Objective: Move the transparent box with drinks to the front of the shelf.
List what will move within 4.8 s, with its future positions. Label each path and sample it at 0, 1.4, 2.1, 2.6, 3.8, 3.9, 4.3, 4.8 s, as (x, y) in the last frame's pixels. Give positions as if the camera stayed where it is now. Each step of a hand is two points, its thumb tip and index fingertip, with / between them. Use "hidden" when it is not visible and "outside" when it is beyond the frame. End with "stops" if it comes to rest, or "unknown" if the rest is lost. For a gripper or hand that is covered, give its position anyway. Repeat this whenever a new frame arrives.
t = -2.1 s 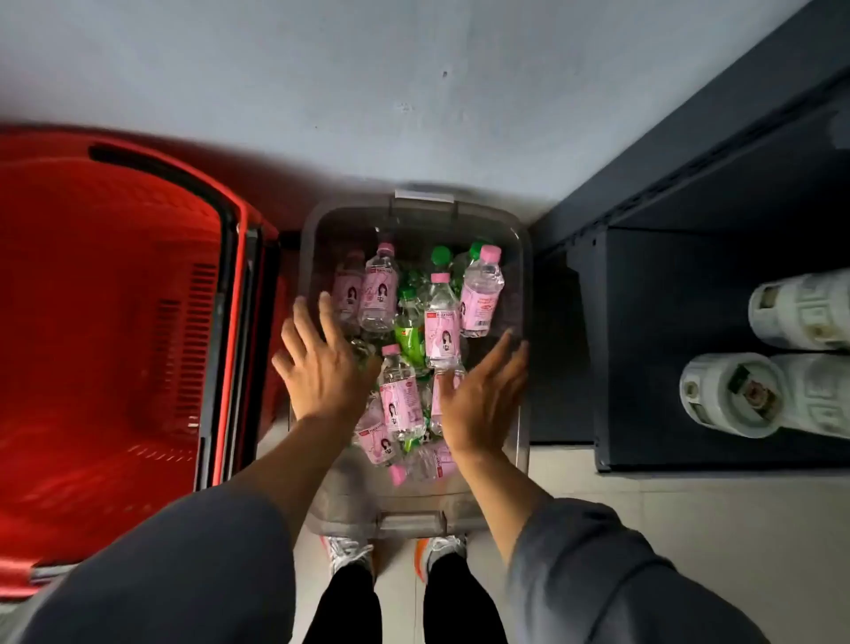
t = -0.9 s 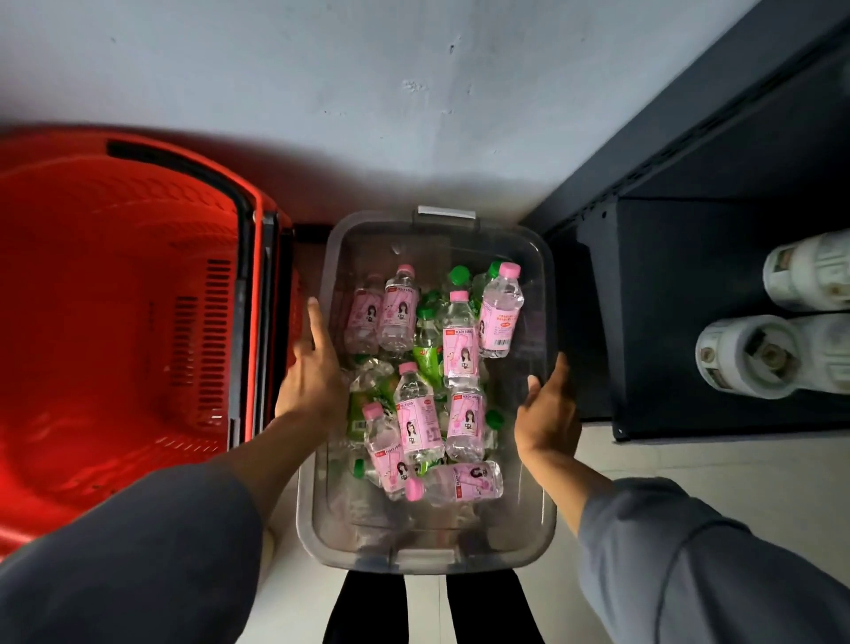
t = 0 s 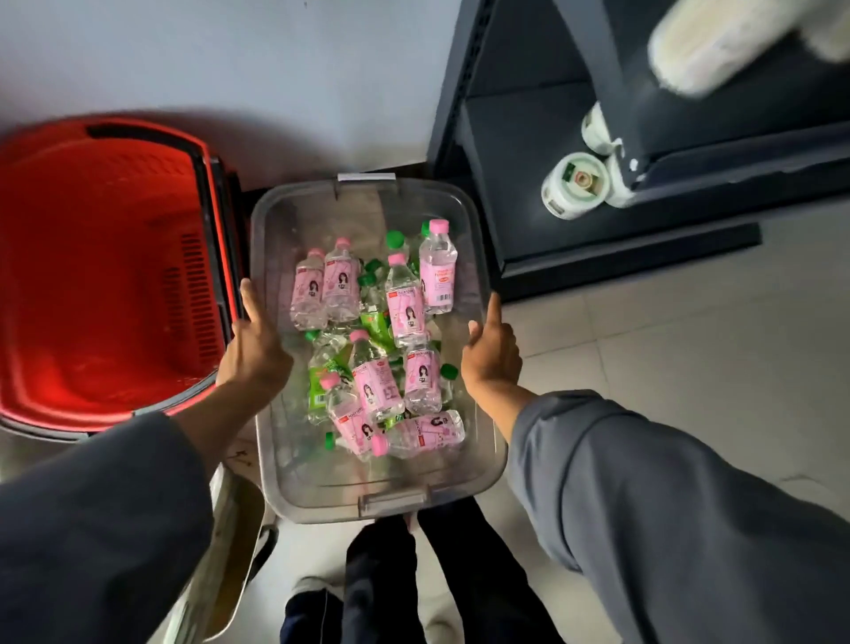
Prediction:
transparent plastic storage box: (376, 348) (679, 495) outside outside outside outside outside outside
left hand: (269, 354)/(237, 277) (622, 426)/(671, 356) outside outside outside outside outside outside
right hand: (479, 325)/(499, 293) (812, 554)/(838, 542) outside outside outside outside outside outside

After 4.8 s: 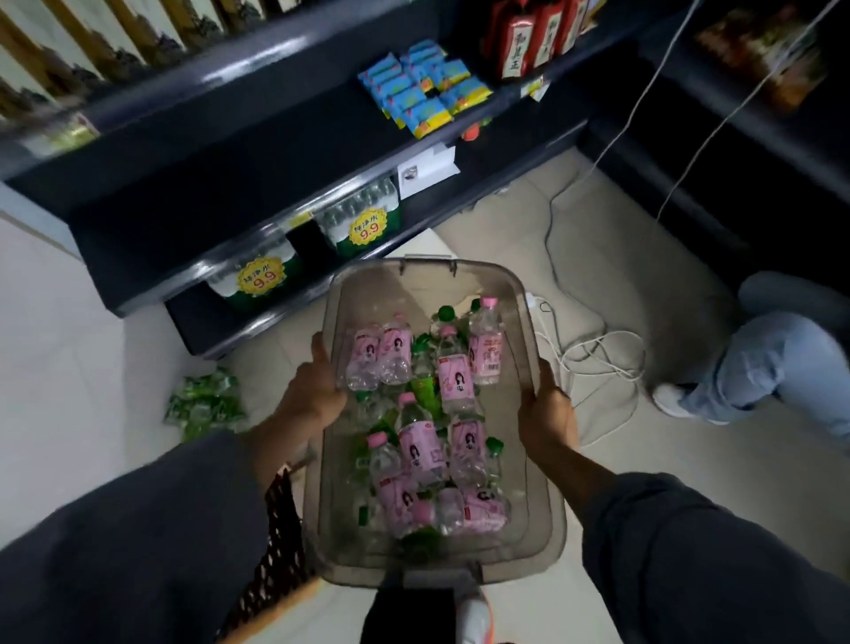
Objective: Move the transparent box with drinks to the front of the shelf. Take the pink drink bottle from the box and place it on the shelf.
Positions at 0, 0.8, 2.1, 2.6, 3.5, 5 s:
transparent plastic storage box: (432, 418) (441, 272) (432, 253) (427, 258) stops
left hand: (343, 386)/(319, 331) (385, 224)/(389, 182) (396, 215)/(401, 183) (411, 229)/(417, 205) (426, 248)/(435, 225) (395, 246)/(397, 219)
right hand: (531, 385)/(546, 356) (517, 259)/(533, 248) (481, 261)/(499, 252) (467, 261)/(492, 240) (436, 237)/(458, 228) (408, 282)/(422, 261)

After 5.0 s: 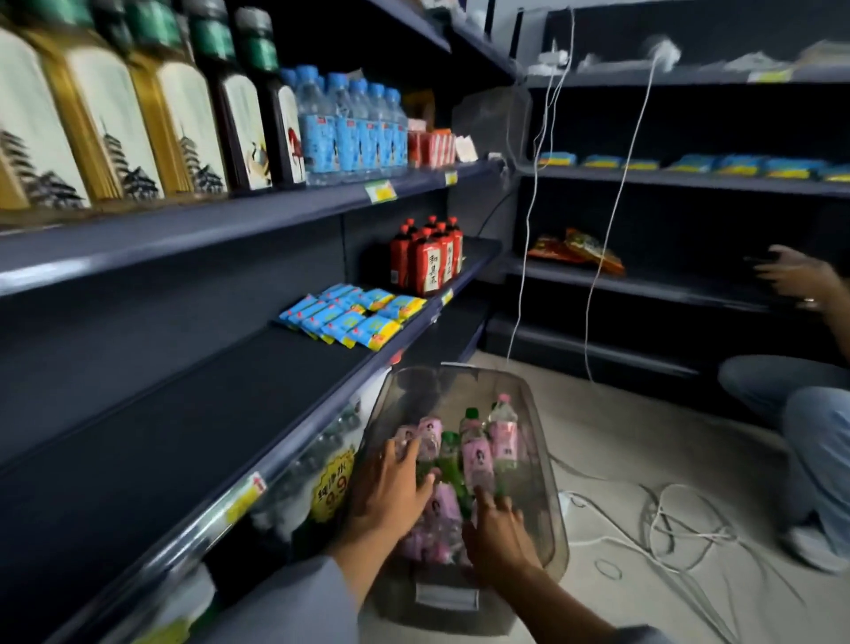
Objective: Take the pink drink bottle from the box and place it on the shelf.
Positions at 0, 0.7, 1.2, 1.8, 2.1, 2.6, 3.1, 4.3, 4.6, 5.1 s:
pink drink bottle: (444, 511) (444, 511) (444, 520) (454, 510) (440, 489) (421, 421) (141, 474) outside outside outside
pink drink bottle: (449, 547) (454, 546) (471, 544) (490, 526) (503, 496) (496, 436) (283, 463) outside outside outside
left hand: (431, 470)/(416, 431) (425, 496)/(420, 469) (455, 483)/(443, 475) (466, 477)/(448, 499) (452, 495)/(443, 473) (450, 432)/(410, 405) (202, 469)/(120, 433) outside outside outside
right hand: (472, 524)/(472, 481) (449, 566)/(443, 542) (463, 570)/(453, 534) (486, 544)/(484, 511) (486, 506)/(499, 465) (476, 437)/(508, 407) (265, 461)/(314, 423) outside outside outside

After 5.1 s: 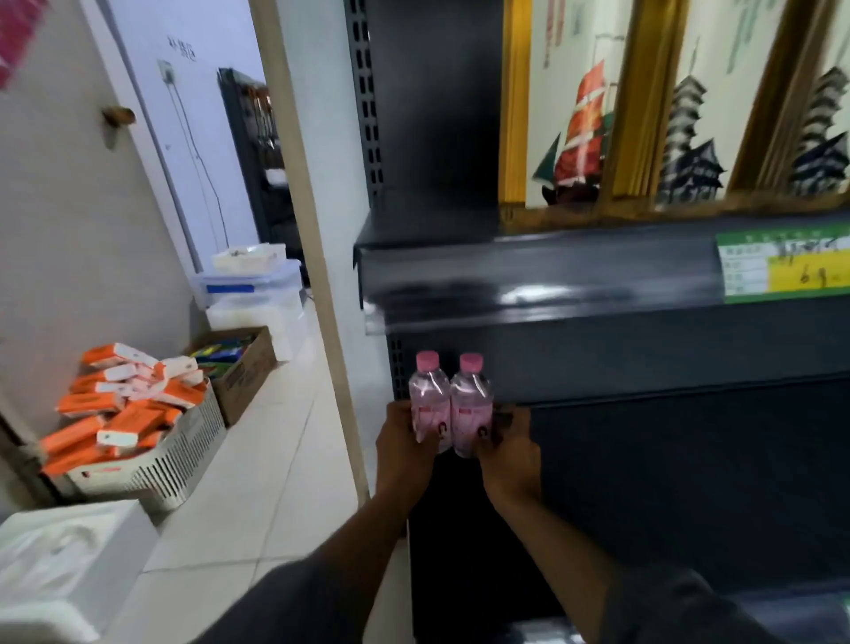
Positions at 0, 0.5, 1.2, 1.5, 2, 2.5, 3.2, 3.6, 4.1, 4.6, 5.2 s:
pink drink bottle: (429, 402) (421, 377) stops
pink drink bottle: (471, 404) (457, 376) stops
pink drink bottle: outside outside outside outside outside outside outside outside outside outside (520, 525)
pink drink bottle: hidden hidden hidden hidden hidden hidden outside outside hidden hidden (692, 566)
left hand: (438, 417)/(422, 405) (430, 408)/(427, 386) (473, 438)/(442, 386) (687, 475)/(672, 417) outside outside outside outside outside outside (539, 481)/(521, 427)
right hand: (474, 425)/(492, 413) (469, 432)/(467, 395) (500, 439)/(525, 394) (739, 511)/(768, 477) outside outside outside outside outside outside (611, 536)/(634, 445)

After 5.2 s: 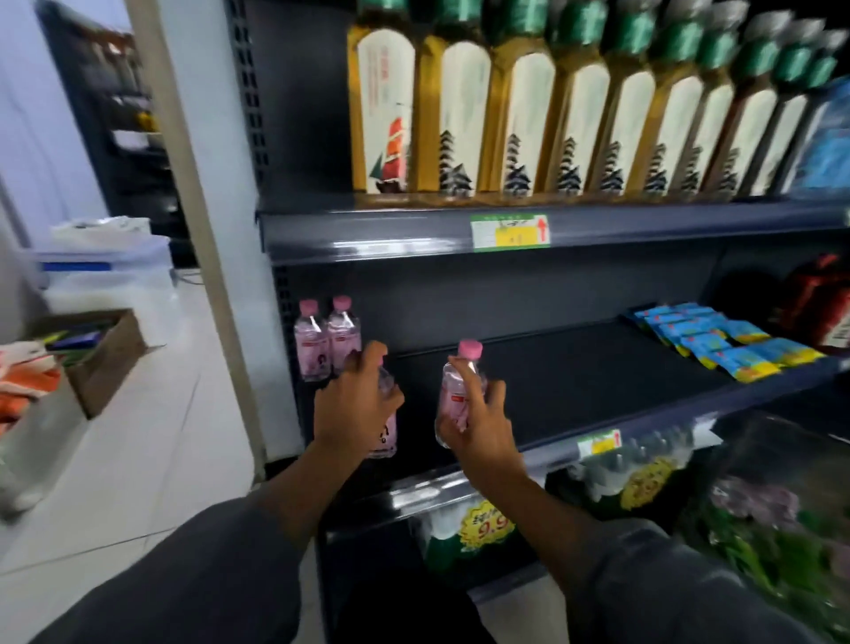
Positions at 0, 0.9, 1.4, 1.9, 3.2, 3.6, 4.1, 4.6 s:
pink drink bottle: (380, 409) (312, 368) (315, 362) (311, 357) stops
pink drink bottle: (460, 394) (348, 362) (350, 357) stops
left hand: (398, 392)/(385, 357) (334, 380)/(311, 374) (312, 397)/(311, 385) (307, 387)/(301, 373) (549, 404)/(537, 375) (763, 483)/(746, 443) outside/(842, 502) outside
right hand: (443, 418)/(452, 356) (335, 387)/(341, 339) (351, 387)/(358, 375) (353, 389)/(354, 376) (597, 430)/(612, 418) (816, 515)/(838, 498) outside outside

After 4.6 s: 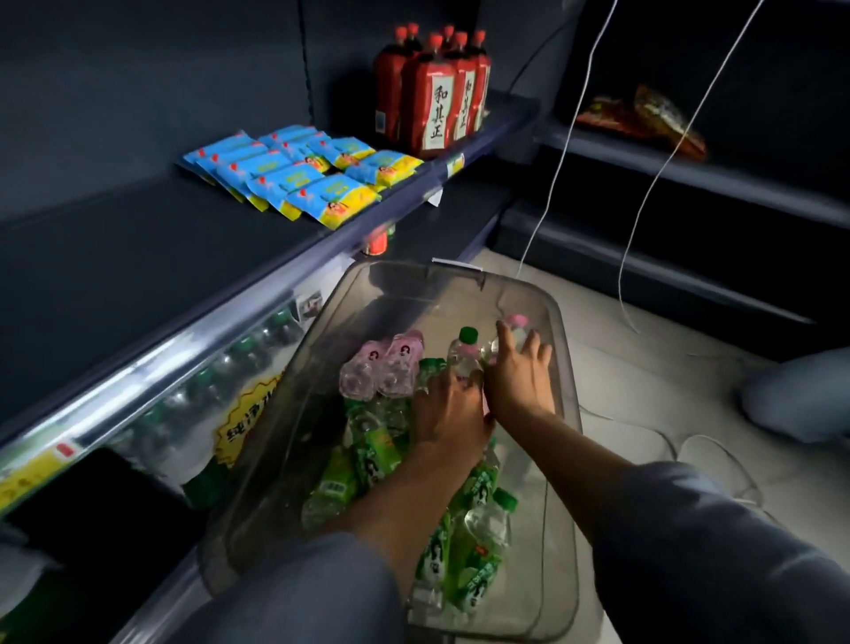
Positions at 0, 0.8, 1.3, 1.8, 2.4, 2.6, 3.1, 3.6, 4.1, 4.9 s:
pink drink bottle: (465, 378) (470, 399) (471, 394) (440, 362) (104, 330) outside hidden hidden hidden hidden
pink drink bottle: (515, 352) (501, 354) (505, 356) (501, 337) (295, 339) (50, 361) hidden hidden hidden hidden
left hand: (494, 409)/(478, 382) (490, 407)/(461, 355) (498, 411)/(468, 353) (464, 391)/(442, 324) (158, 426)/(66, 269) outside unknown
right hand: (492, 370)/(505, 319) (495, 386)/(488, 342) (490, 382)/(489, 343) (482, 357)/(486, 318) (236, 386)/(223, 293) outside unknown

